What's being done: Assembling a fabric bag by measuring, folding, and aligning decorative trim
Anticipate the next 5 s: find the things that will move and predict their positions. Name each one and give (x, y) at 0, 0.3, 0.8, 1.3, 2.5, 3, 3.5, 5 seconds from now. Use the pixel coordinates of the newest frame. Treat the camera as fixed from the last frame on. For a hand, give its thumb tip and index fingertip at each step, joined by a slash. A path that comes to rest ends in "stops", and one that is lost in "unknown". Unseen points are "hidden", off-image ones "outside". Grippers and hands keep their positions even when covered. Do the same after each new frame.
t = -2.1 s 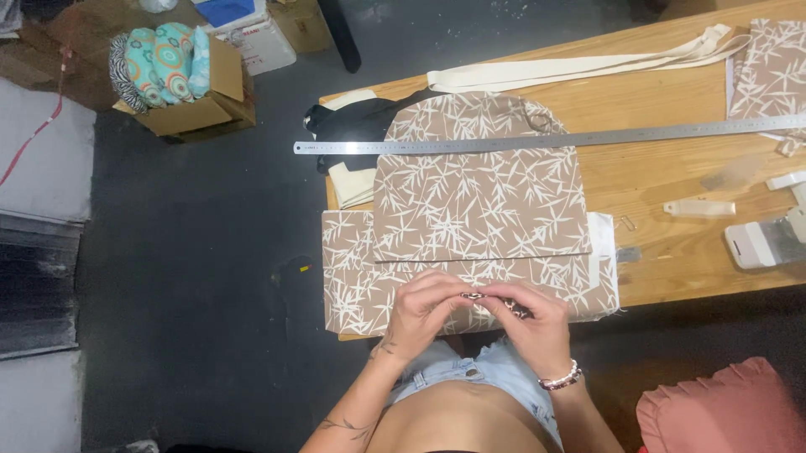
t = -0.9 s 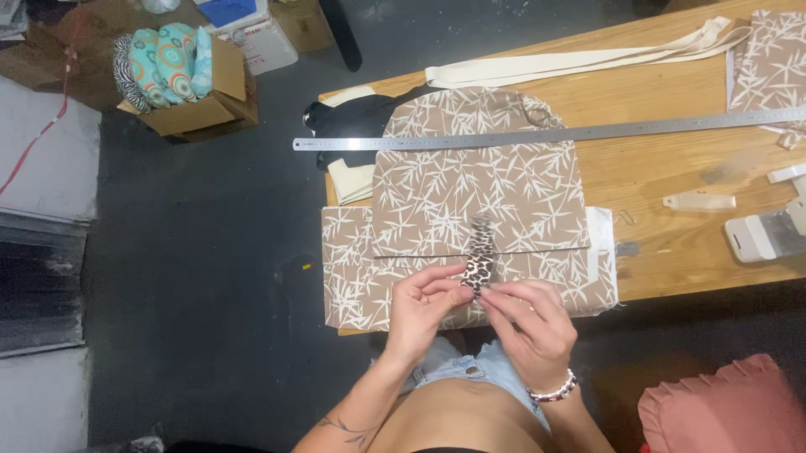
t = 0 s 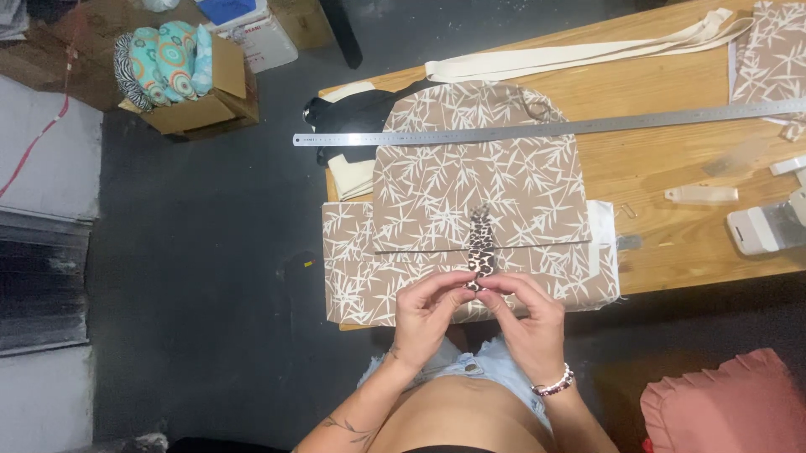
leopard-print fabric strip: (481, 248) (475, 243) (480, 243) (474, 252) (458, 309) (449, 299) (442, 300) (445, 272)
left hand: (467, 290)/(472, 277) (465, 286)/(471, 283) (461, 281)/(467, 284) (468, 284)/(461, 275) (469, 282)/(465, 274) (454, 274)/(447, 268) (436, 271)/(431, 277) (425, 212)/(429, 209)
right hand: (481, 294)/(481, 284) (481, 290)/(484, 278) (479, 286)/(478, 287) (476, 286)/(482, 282) (481, 277)/(482, 274) (457, 270)/(458, 265) (442, 279)/(443, 276) (440, 241)/(444, 237)

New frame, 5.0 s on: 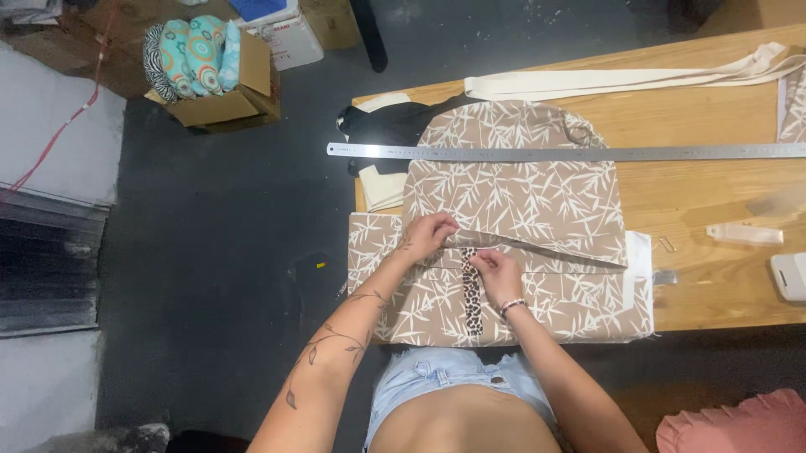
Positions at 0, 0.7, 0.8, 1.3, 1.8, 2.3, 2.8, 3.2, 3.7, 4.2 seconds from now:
leopard-print fabric strip: (471, 292) (461, 273) (461, 273) (454, 258) stops
left hand: (456, 230)/(460, 228) (452, 230)/(453, 221) (452, 228)/(454, 223) (458, 223)/(457, 219) (454, 223)/(456, 211) (452, 237)/(451, 216) (448, 233)/(450, 217) (447, 233)/(453, 220) stops
right hand: (468, 260)/(472, 256) (458, 239)/(465, 239) (462, 239)/(469, 240) (457, 237)/(464, 232) (455, 229)/(464, 223) (454, 227)/(463, 220) (454, 229)/(454, 224) (454, 235)/(449, 231) (455, 233)/(462, 217) (454, 233)/(453, 227)

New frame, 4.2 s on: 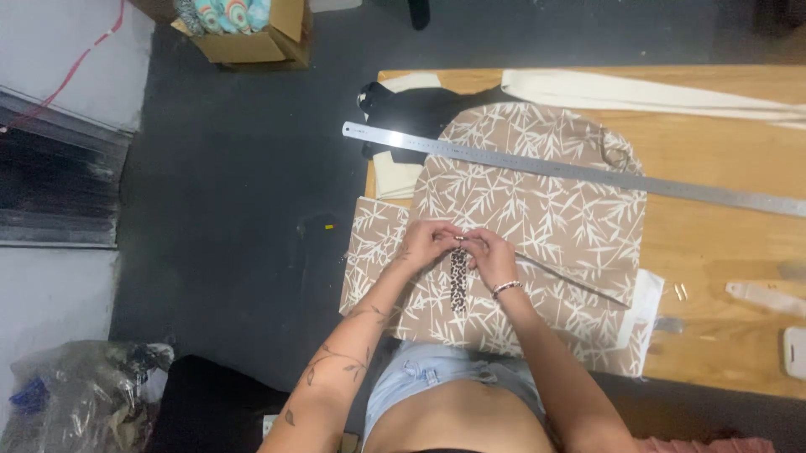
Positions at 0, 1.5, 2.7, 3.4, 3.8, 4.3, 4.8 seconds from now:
leopard-print fabric strip: (458, 273) (540, 314) (542, 302) (549, 314) (539, 333) (547, 299) (543, 300)
left hand: (463, 246)/(465, 232) (562, 288)/(558, 277) (561, 314)/(558, 282) (565, 330)/(562, 324) (558, 324)/(553, 310) (533, 278)/(537, 296) (547, 312)/(539, 305)
right hand: (461, 245)/(461, 238) (666, 284)/(668, 278) (557, 297)/(559, 286) (554, 306)/(558, 294) (567, 295)/(573, 284) (562, 293)/(568, 286) (557, 291)/(564, 286)

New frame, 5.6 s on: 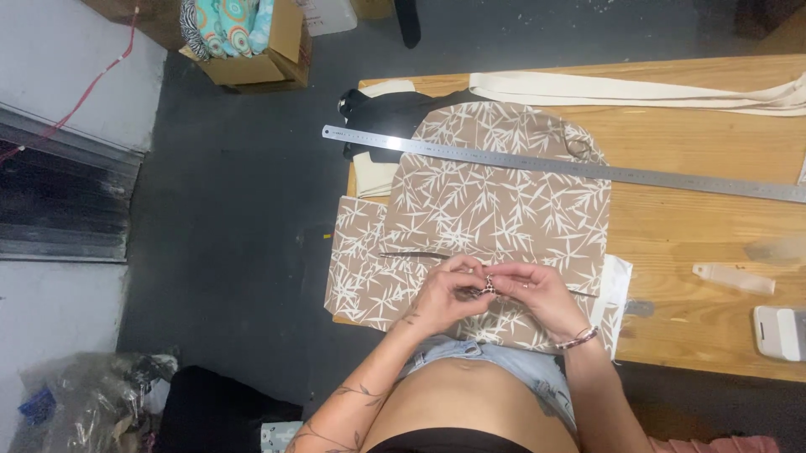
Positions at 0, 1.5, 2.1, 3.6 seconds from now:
leopard-print fabric strip: (480, 289) (433, 296) (419, 292) (424, 277)
left hand: (492, 299)/(485, 290) (445, 292)/(442, 276) (426, 276)/(416, 269) (423, 246)/(428, 253)
right hand: (489, 278)/(484, 266) (451, 269)/(451, 263) (432, 271)/(436, 264) (439, 258)/(433, 255)

